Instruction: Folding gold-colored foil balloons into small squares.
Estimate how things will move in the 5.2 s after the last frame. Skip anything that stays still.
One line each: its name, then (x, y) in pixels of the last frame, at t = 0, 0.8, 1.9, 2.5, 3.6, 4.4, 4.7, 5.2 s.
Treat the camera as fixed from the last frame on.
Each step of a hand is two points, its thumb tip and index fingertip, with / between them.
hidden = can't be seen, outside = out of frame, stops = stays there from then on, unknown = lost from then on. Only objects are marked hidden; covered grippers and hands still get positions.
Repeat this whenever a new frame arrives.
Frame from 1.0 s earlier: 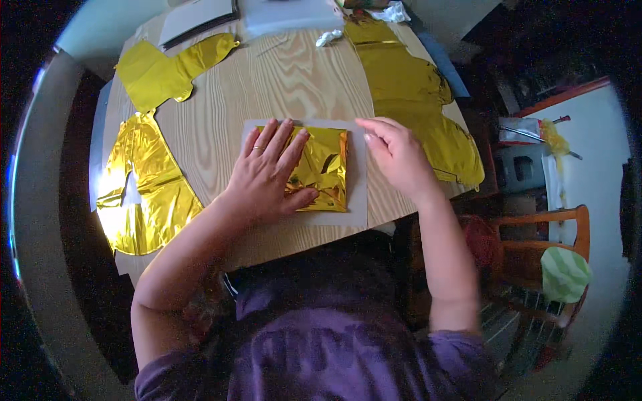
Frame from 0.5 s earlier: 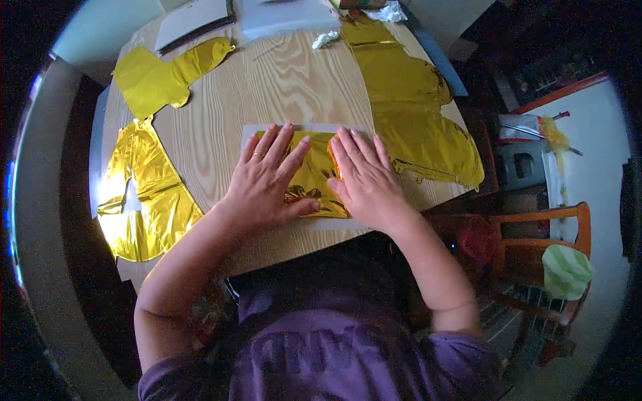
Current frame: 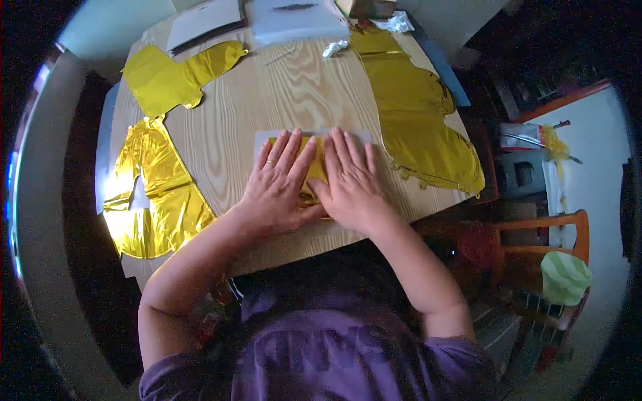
left hand: (320, 204)/(311, 141) (329, 207)/(298, 154) (320, 206)/(294, 154) (334, 214)/(312, 145) (296, 222)/(282, 143) (307, 191)/(271, 151) (271, 178)/(247, 143) (326, 206)/(283, 157)
right hand: (312, 180)/(331, 136) (312, 197)/(317, 144) (319, 191)/(325, 143) (321, 195)/(325, 149) (312, 195)/(324, 143) (312, 196)/(330, 142) (315, 192)/(331, 140) (320, 196)/(331, 144)

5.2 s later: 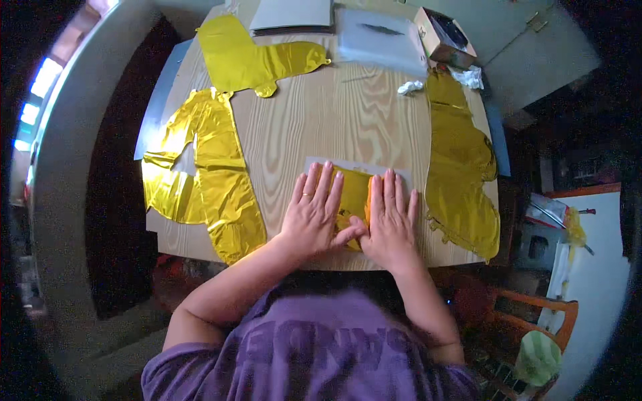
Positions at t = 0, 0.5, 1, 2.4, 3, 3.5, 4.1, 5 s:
folded gold foil balloon: (355, 210) (352, 210) (351, 213) (341, 256) (346, 257) (358, 251) (355, 251) (323, 275)
white backing card: (358, 210) (358, 210) (358, 210) (345, 262) (351, 264) (360, 259) (358, 258) (324, 278)
clear plastic bag: (380, 41) (380, 41) (374, 44) (330, 155) (321, 161) (331, 192) (357, 177) (307, 216)
left hand: (359, 230)/(335, 174) (357, 230)/(332, 178) (346, 237)/(329, 187) (309, 176)/(337, 151) (304, 189)/(317, 175) (315, 220)/(327, 208) (316, 213)/(333, 201) (283, 255)/(293, 237)
right hand: (356, 218)/(380, 176) (399, 133)/(400, 126) (381, 49)/(391, 52) (388, 245)/(397, 226) (363, 282)/(367, 267) (375, 271)/(376, 252) (367, 275)/(378, 261) (340, 295)/(340, 276)

